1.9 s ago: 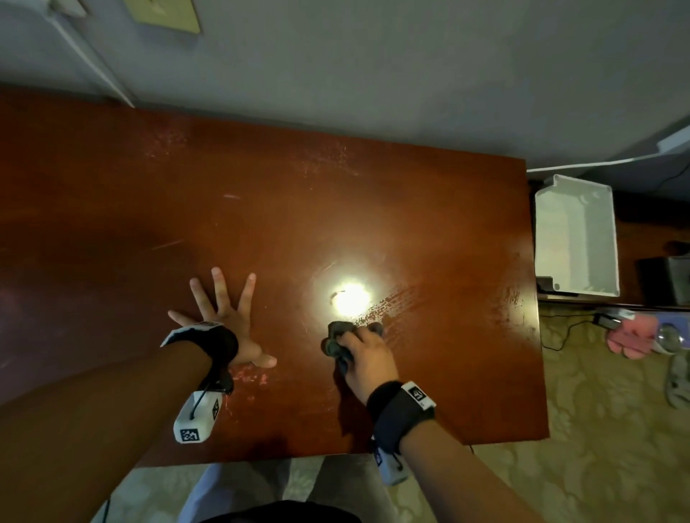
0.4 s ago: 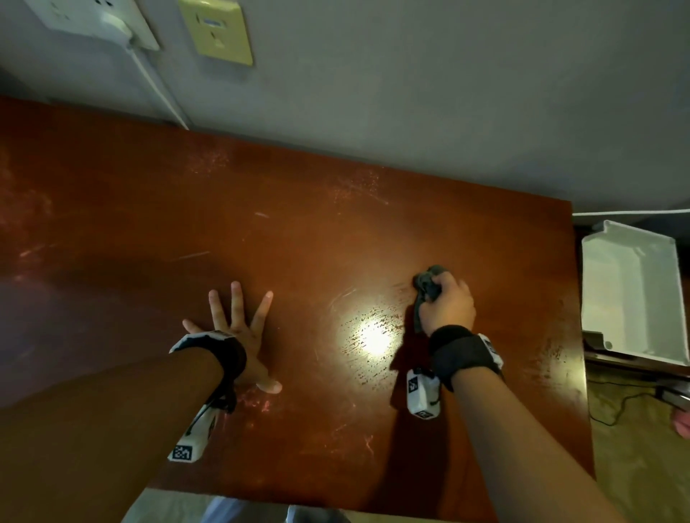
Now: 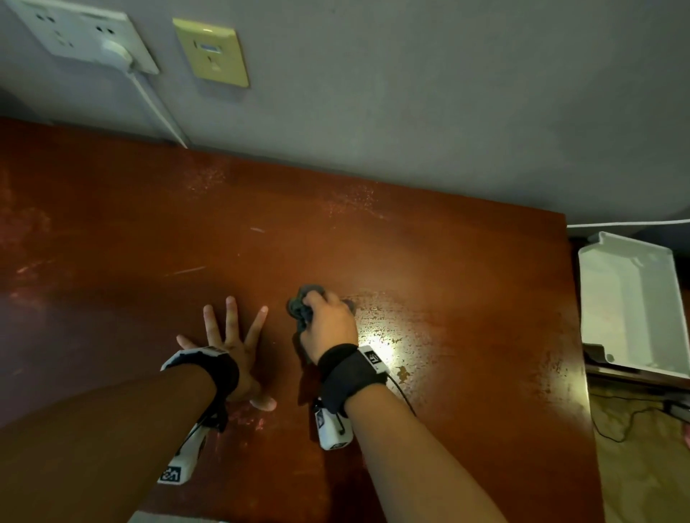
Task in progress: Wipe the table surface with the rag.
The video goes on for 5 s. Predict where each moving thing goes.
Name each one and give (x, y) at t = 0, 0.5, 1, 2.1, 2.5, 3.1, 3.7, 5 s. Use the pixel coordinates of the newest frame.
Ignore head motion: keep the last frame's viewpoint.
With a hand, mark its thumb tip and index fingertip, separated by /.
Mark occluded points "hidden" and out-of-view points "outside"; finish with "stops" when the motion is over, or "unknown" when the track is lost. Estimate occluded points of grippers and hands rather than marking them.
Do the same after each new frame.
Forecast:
dark gray rag: (305, 305) (439, 274) (299, 269) (299, 250) (438, 252) (314, 243) (439, 218) (373, 186)
left hand: (275, 409)/(259, 307) (273, 412)/(258, 309) (275, 410)/(260, 308) (276, 409)/(261, 308) (290, 383)/(261, 303) (290, 367)/(276, 273) stops
right hand: (307, 328)/(304, 306) (439, 289)/(445, 270) (302, 289)/(298, 270) (303, 264)/(301, 245) (444, 262)/(444, 247) (319, 259)/(315, 241) (440, 227)/(444, 213) (375, 195)/(379, 178)

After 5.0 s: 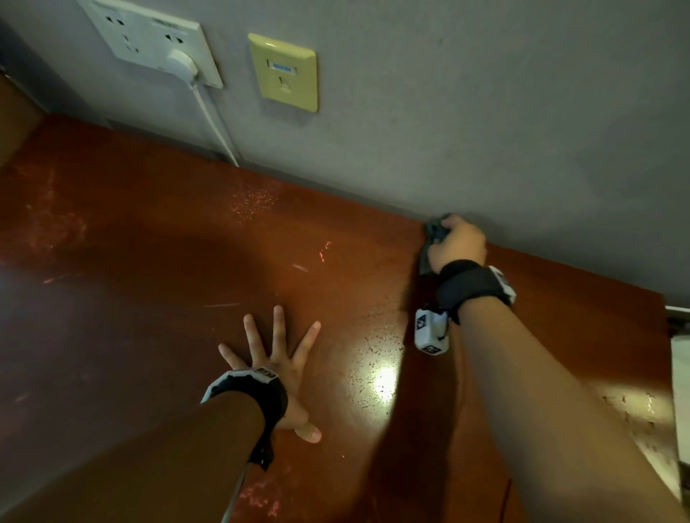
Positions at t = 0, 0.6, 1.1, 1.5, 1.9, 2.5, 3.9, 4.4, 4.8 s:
dark gray rag: (436, 233) (327, 224) (384, 220) (241, 258) (400, 231) (296, 222) (361, 401) (424, 328) (350, 450)
left hand: (317, 443)/(315, 324) (317, 441)/(316, 324) (318, 440)/(314, 325) (314, 429)/(295, 347) (318, 440)/(316, 324) (315, 439)/(313, 329) (319, 445)/(314, 323) stops
right hand: (438, 245)/(443, 225) (338, 238)/(334, 216) (389, 230)/(392, 210) (265, 276)/(239, 255) (404, 241)/(406, 223) (306, 235)/(299, 212) (369, 434)/(354, 403) (434, 351)/(424, 327) (364, 503)/(343, 461)

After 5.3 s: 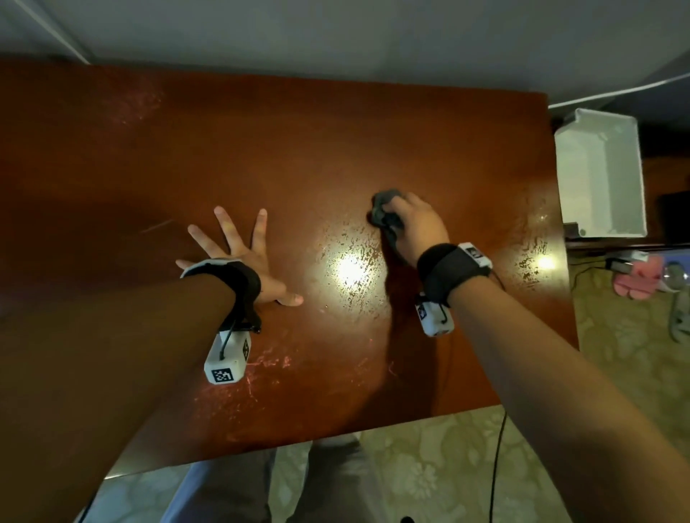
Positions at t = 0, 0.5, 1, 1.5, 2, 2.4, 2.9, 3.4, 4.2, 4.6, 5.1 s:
dark gray rag: (385, 212) (361, 354) (394, 221) (376, 383) (412, 265) (329, 406) (440, 350) (328, 407) (484, 383) (347, 395) (368, 355)
right hand: (396, 230)/(384, 212) (381, 381)/(359, 361) (405, 238)/(396, 220) (394, 407)/(374, 389) (420, 282)/(412, 261) (338, 435)/(326, 405) (447, 369)/(443, 338) (330, 433)/(329, 398) (480, 397)/(495, 376) (346, 417)/(350, 385) (367, 374)/(371, 341)

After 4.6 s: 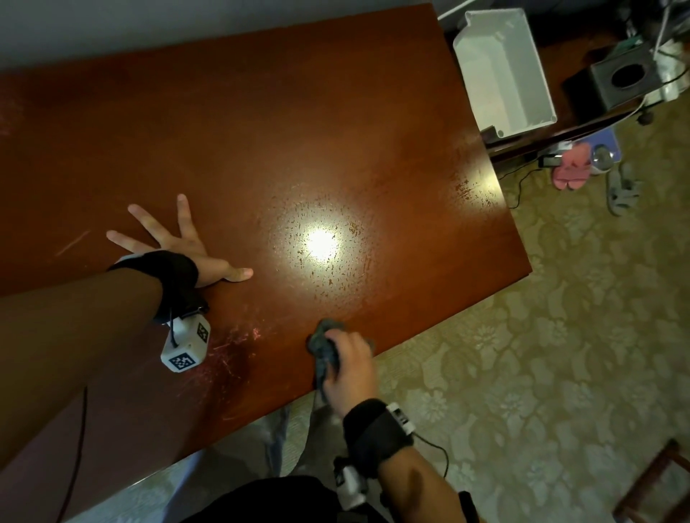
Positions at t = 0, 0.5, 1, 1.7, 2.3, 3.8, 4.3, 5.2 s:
dark gray rag: (323, 345) (332, 303) (390, 254) (384, 257) (216, 359) (264, 306) (212, 330) (272, 269)
left hand: (257, 274)/(179, 195) (254, 273)/(178, 195) (243, 267)/(182, 211) (132, 461)/(72, 390) stops
right hand: (329, 364)/(324, 335) (336, 320)/(330, 290) (404, 262)/(394, 243) (393, 269)/(388, 241) (233, 376)/(212, 352) (277, 318)/(261, 296) (231, 351)/(208, 326) (282, 283)/(272, 256)

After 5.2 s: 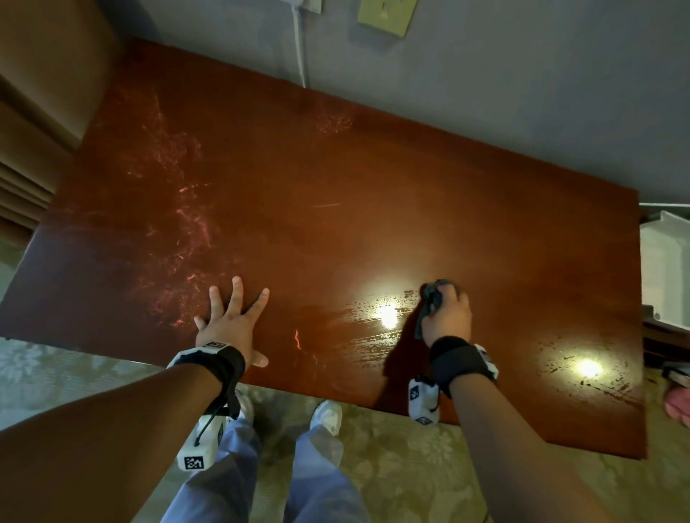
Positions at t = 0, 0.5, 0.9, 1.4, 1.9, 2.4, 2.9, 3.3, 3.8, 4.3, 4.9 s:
dark gray rag: (430, 300) (307, 293) (450, 278) (292, 267) (431, 252) (367, 230) (357, 234) (410, 212) (266, 226) (454, 218) (344, 167)
left hand: (261, 364)/(265, 289) (263, 364)/(265, 289) (263, 363)/(265, 289) (262, 364)/(265, 289) (264, 364)/(266, 287) (261, 365)/(265, 287) (262, 364)/(265, 287) (262, 364)/(265, 287) (261, 364)/(264, 287) (250, 313)/(251, 259) (226, 246)/(226, 175)
right hand: (432, 314)/(434, 291) (317, 316)/(308, 289) (457, 292)/(457, 270) (300, 289)/(293, 262) (434, 268)/(435, 245) (371, 244)/(368, 222) (365, 245)/(357, 224) (411, 224)/(415, 202) (276, 246)/(263, 221) (457, 227)/(459, 209) (347, 183)/(349, 159)

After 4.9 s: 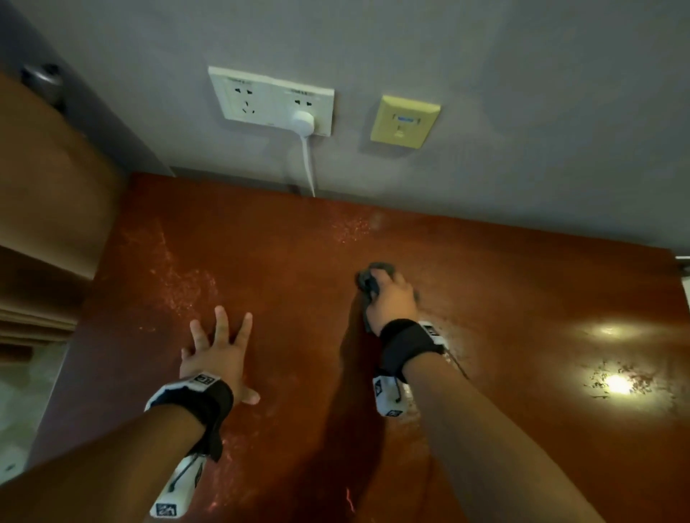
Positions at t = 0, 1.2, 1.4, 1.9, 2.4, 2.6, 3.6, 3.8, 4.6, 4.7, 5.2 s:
dark gray rag: (370, 281) (317, 252) (261, 261) (429, 239) (286, 229) (252, 237) (230, 214) (249, 216) (226, 246) (199, 254) (365, 219)
right hand: (377, 300)/(374, 270) (324, 269)/(321, 240) (266, 281)/(262, 254) (428, 249)/(434, 229) (290, 246)/(286, 223) (259, 254)/(253, 228) (236, 235)/(236, 208) (254, 235)/(249, 208) (237, 264)/(224, 235) (213, 271)/(194, 244) (367, 225)/(366, 201)

